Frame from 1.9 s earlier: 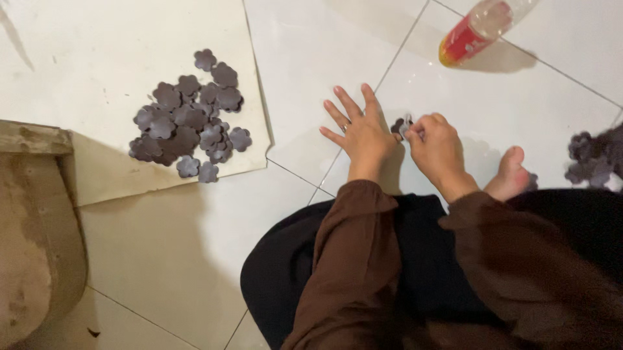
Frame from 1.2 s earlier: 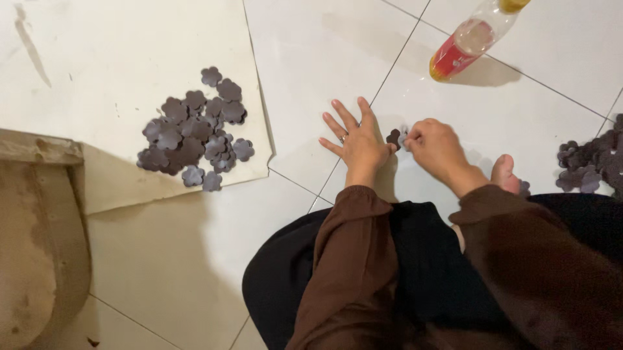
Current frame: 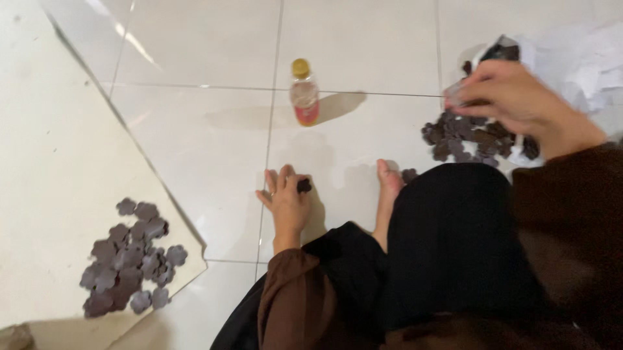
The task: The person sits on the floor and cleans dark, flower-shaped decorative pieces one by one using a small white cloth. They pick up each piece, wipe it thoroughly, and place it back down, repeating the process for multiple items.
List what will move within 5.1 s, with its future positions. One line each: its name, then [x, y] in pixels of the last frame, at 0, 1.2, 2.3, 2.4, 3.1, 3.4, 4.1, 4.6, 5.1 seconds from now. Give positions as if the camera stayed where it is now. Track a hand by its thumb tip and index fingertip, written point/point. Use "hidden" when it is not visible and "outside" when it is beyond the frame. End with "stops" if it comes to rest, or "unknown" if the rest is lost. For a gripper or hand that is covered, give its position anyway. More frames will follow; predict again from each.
small white cloth: [454, 95] hidden [345, 139] [345, 145] [331, 172] stops
left hand: [302, 195]/[304, 179] [164, 233]/[135, 222] [317, 197]/[310, 179] [321, 197]/[315, 176] [339, 211]/[331, 177] [344, 212]/[332, 179] [349, 211]/[336, 180] stops
right hand: [460, 94]/[460, 89] [445, 148]/[448, 131] [349, 151]/[337, 136] [349, 152]/[339, 141] [340, 171]/[331, 173] [336, 174]/[329, 169] [337, 168]/[335, 168] stops

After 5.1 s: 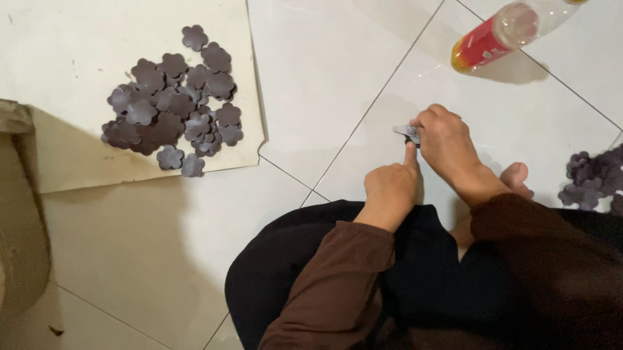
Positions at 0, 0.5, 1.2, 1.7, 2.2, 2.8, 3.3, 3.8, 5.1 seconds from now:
small white cloth: [407, 132] [406, 132] [408, 137] [426, 114] [410, 132] [405, 127] [419, 123] [437, 106] [416, 98]
left hand: [403, 180]/[407, 141] [403, 180]/[407, 141] [403, 181]/[407, 142] [402, 176]/[405, 138] [402, 177]/[405, 138] [400, 180]/[405, 140] [395, 180]/[402, 135] [399, 172]/[400, 138] [407, 106]/[412, 98]
right hand: [421, 128]/[416, 127] [420, 125]/[413, 124] [417, 132]/[409, 131] [442, 116]/[437, 108] [417, 132]/[414, 130] [412, 124]/[409, 122] [425, 124]/[425, 124] [445, 101]/[445, 94] [434, 112]/[429, 96]

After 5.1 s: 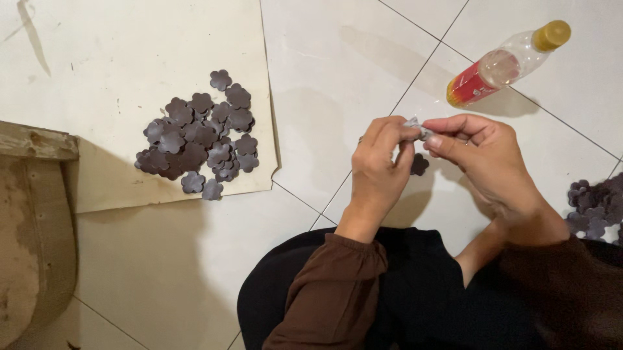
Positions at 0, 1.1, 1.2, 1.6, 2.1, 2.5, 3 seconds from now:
left hand: [408, 137]/[412, 130] [421, 144]/[416, 135] [423, 142]/[417, 130] [415, 136]/[415, 127] [407, 132]/[411, 119] [414, 134]/[409, 127] [412, 137]/[407, 135]
right hand: [433, 142]/[428, 128] [432, 137]/[436, 130] [435, 134]/[438, 130] [428, 135]/[430, 131] [427, 135]/[431, 97] [429, 133]/[416, 123] [426, 133]/[429, 121]

